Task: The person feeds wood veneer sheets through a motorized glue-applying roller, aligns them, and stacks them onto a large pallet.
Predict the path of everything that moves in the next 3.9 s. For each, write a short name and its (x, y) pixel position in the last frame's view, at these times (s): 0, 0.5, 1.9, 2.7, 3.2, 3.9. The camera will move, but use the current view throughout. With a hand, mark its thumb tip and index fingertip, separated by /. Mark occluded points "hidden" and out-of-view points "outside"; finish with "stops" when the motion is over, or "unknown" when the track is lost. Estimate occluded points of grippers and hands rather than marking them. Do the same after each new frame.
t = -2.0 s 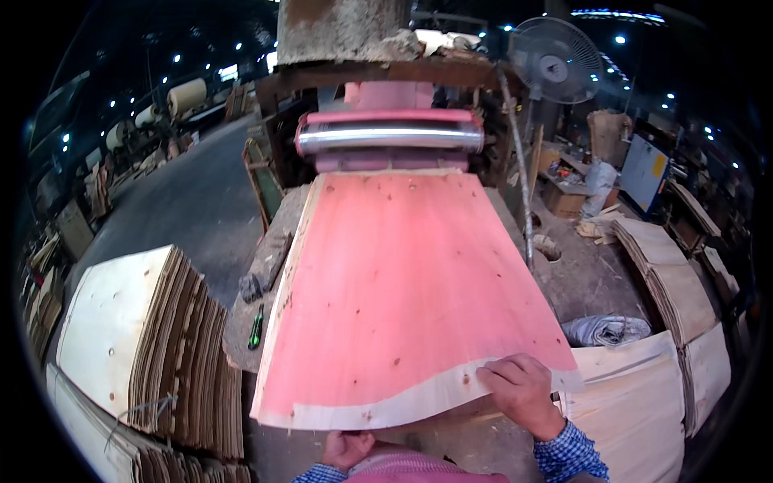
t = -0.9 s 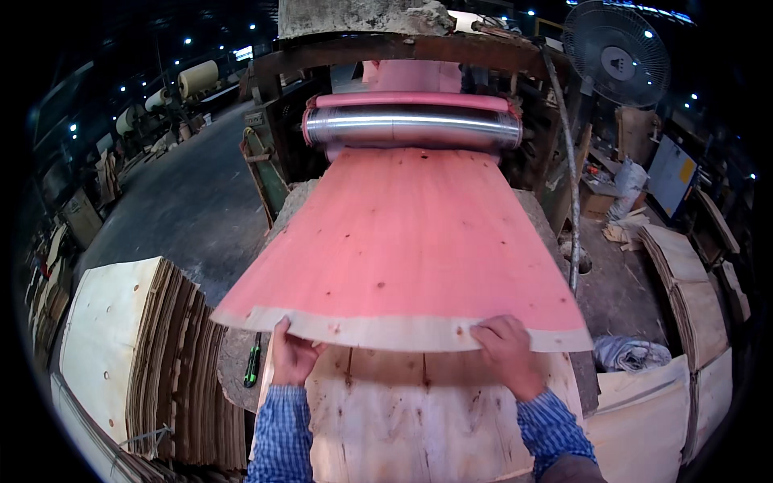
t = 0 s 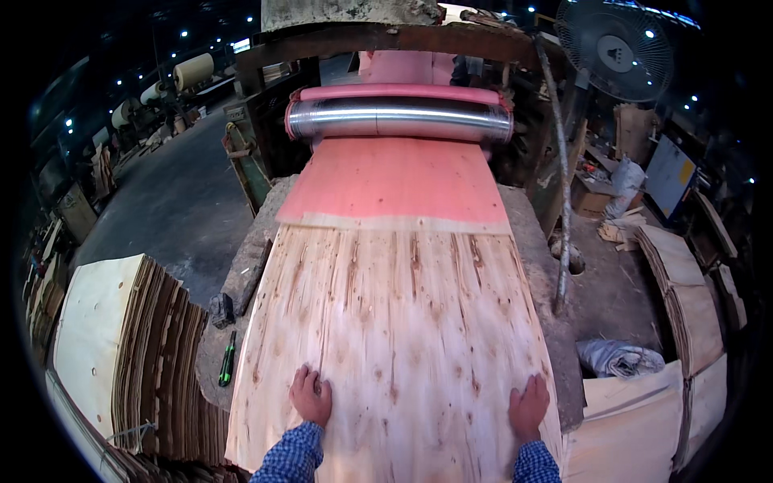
speckled knotty veneer sheet: (393, 320) (387, 307) (387, 237) (405, 167) (405, 167) hidden
veneer sheet with long dark streaks: hidden hidden (420, 429) (420, 429) (404, 313) (414, 288)
left hand: (326, 385)/(316, 374) (327, 436)/(319, 424) (341, 331)/(343, 329) (327, 450)/(346, 449) (318, 465)/(320, 459) (310, 444)/(314, 440)
right hand: (513, 393)/(532, 377) (543, 412)/(560, 406) (526, 432)/(543, 410) (555, 412)/(552, 402) (542, 420)/(548, 402) (571, 388)/(560, 371)

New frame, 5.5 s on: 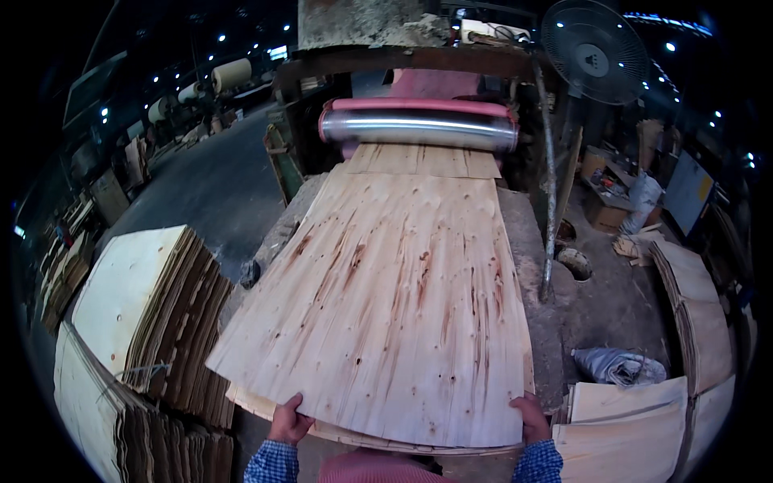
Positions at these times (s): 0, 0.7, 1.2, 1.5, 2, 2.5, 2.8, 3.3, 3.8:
veneer sheet with reddish streaks: (396, 284) (404, 211) (412, 181) (412, 181) (412, 181) (412, 181) hidden hidden hidden
mottled knotty veneer sheet: hidden (402, 384) (402, 384) (394, 311) (384, 287) (364, 274) (365, 246) (372, 217) (374, 185)
knotty veneer sheet with notched edge: hidden hidden hidden hidden hidden hidden (335, 398) (335, 398) (347, 304)
left hand: (298, 394)/(304, 387) (340, 303)/(344, 298) (340, 327)/(351, 332) (304, 418)/(325, 425) (296, 380)/(308, 375) (309, 400)/(323, 400) (269, 382)/(277, 387) (257, 393)/(250, 391) (258, 378)/(252, 387)
right hand: (511, 402)/(506, 394) (507, 408)/(519, 398) (523, 422)/(535, 414) (532, 384)/(528, 377) (510, 417)/(520, 400) (371, 438)/(373, 407) (387, 368)/(388, 337) (394, 280)/(402, 260) (378, 399)/(388, 376)

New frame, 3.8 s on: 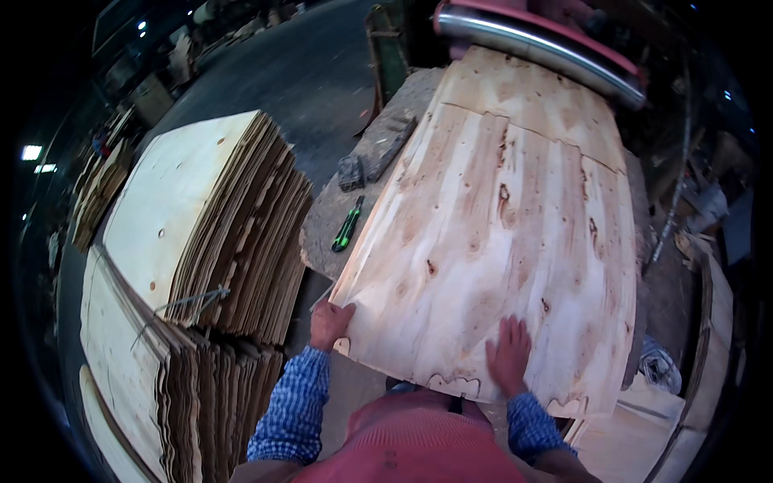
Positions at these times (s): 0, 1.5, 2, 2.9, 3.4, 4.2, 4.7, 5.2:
knotty veneer sheet with notched edge: (495, 235) (544, 156) (537, 123) (537, 123) hidden hidden hidden hidden
pale veneer sheet with brown patches: hidden (459, 320) (459, 320) (527, 232) (555, 190) (577, 100) stops
smooth whitish veneer sheet: hidden hidden hidden hidden (454, 358) (454, 358) (504, 236) (526, 231)
left hand: (352, 307)/(341, 316) (337, 298)/(340, 295) (327, 300)/(325, 301) (349, 328)/(357, 316) (345, 277)/(354, 274) (340, 310)/(333, 309) (370, 306)/(368, 305) (353, 313)/(362, 306)
right hand: (490, 344)/(506, 320) (509, 258)/(521, 239) (516, 234)/(528, 219) (514, 404)/(525, 376) (509, 346)/(520, 316) (528, 247)/(540, 232) (493, 383)/(510, 363) (504, 410)/(520, 380)

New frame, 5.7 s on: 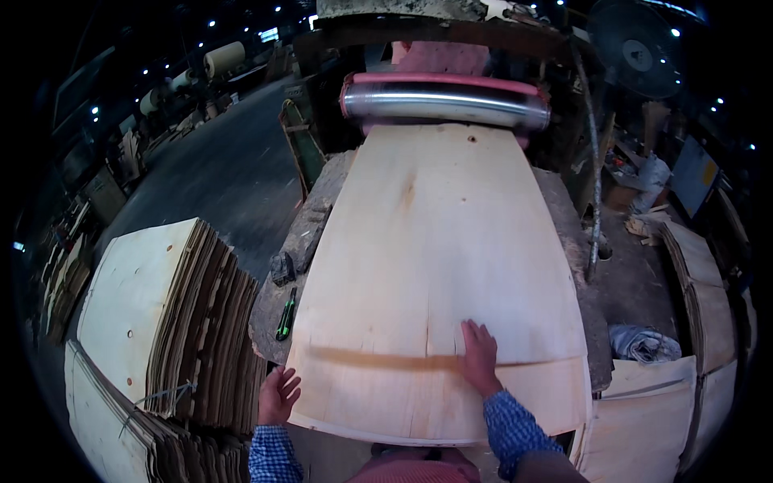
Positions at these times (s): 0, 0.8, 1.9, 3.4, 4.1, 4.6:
smooth whitish veneer sheet: (441, 229) (439, 179) (439, 179) hidden hidden hidden
smooth yellowish veneer sheet: (417, 401) (417, 401) (419, 286) (413, 150) (413, 150) hidden
smooth white veneer sheet: hidden hidden hidden (386, 329) (404, 293) (427, 212)
left hand: (274, 370)/(285, 367) (295, 384)/(291, 380) (275, 386)/(282, 383) (309, 410)/(310, 398) (288, 401)/(293, 390) (291, 393)/(288, 388)
right hand: (459, 356)/(466, 325) (461, 337)/(466, 318) (465, 450)/(472, 420) (445, 445)/(459, 421) (471, 440)/(475, 412) (472, 332)/(475, 305)

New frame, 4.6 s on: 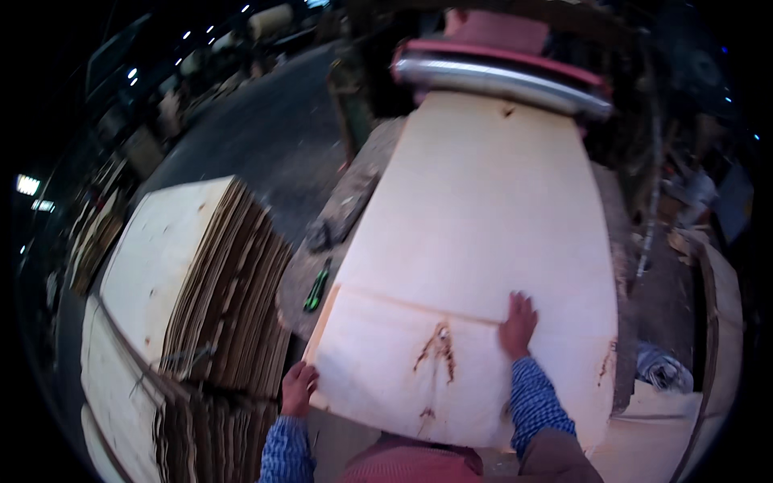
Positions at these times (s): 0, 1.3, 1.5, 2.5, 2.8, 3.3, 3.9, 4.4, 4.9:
smooth white veneer sheet: (489, 199) (487, 109) (487, 109) hidden hidden hidden hidden hidden hidden
white veneer sheet with arrow-shaped knot: (447, 368) (415, 296) (446, 293) (463, 193) (472, 123) (472, 123) (472, 123) hidden hidden
white veneer sheet with two arrow-shaped knots: hidden hidden hidden (433, 341) (433, 341) (475, 274) (473, 262) (487, 191) (496, 157)
left hand: (310, 368)/(307, 361) (325, 372)/(333, 354) (304, 388)/(310, 376) (315, 365)/(314, 362) (316, 354)/(315, 354) (320, 379)/(328, 366) (300, 369)/(308, 364) (299, 362)/(303, 362) (315, 354)/(308, 351)
right hand: (505, 323)/(513, 295) (503, 433)/(515, 405) (488, 453)/(500, 426) (505, 275)/(513, 250) (498, 299)/(510, 280) (457, 446)/(477, 420) (463, 442)/(479, 417) (484, 322)/(496, 295) (489, 272)/(501, 255)

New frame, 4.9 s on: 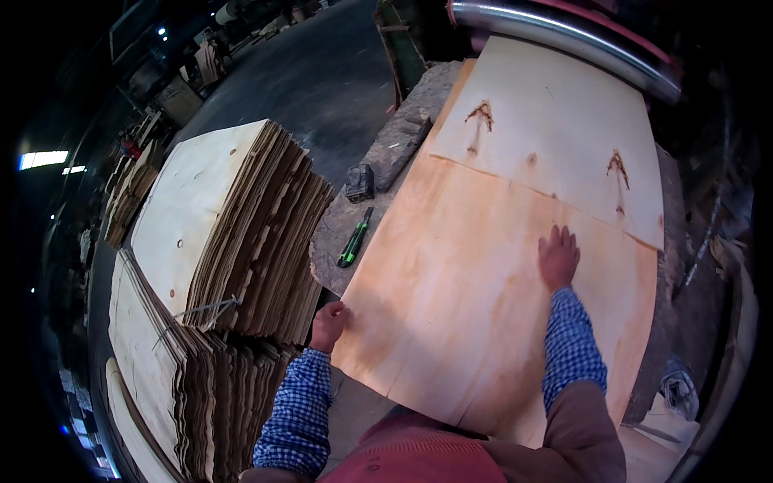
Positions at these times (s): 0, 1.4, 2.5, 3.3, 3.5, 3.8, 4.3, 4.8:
orange-tinted split veneer sheet: (483, 290) (538, 224) (533, 215) (535, 210) (531, 205) (531, 213) (536, 212) (528, 202)
left hand: (347, 311)/(341, 306) (342, 298)/(346, 289) (360, 350)/(371, 342) (380, 329)/(384, 335) (392, 339)/(393, 344) (386, 355)/(391, 362) (382, 338)/(399, 335) (396, 340)/(400, 334)
right hand: (540, 245)/(555, 229) (482, 408)/(502, 380) (606, 390)/(617, 385) (619, 372)/(620, 370) (618, 374)/(623, 369) (611, 384)/(618, 376) (609, 390)/(611, 385) (620, 376)/(622, 375)

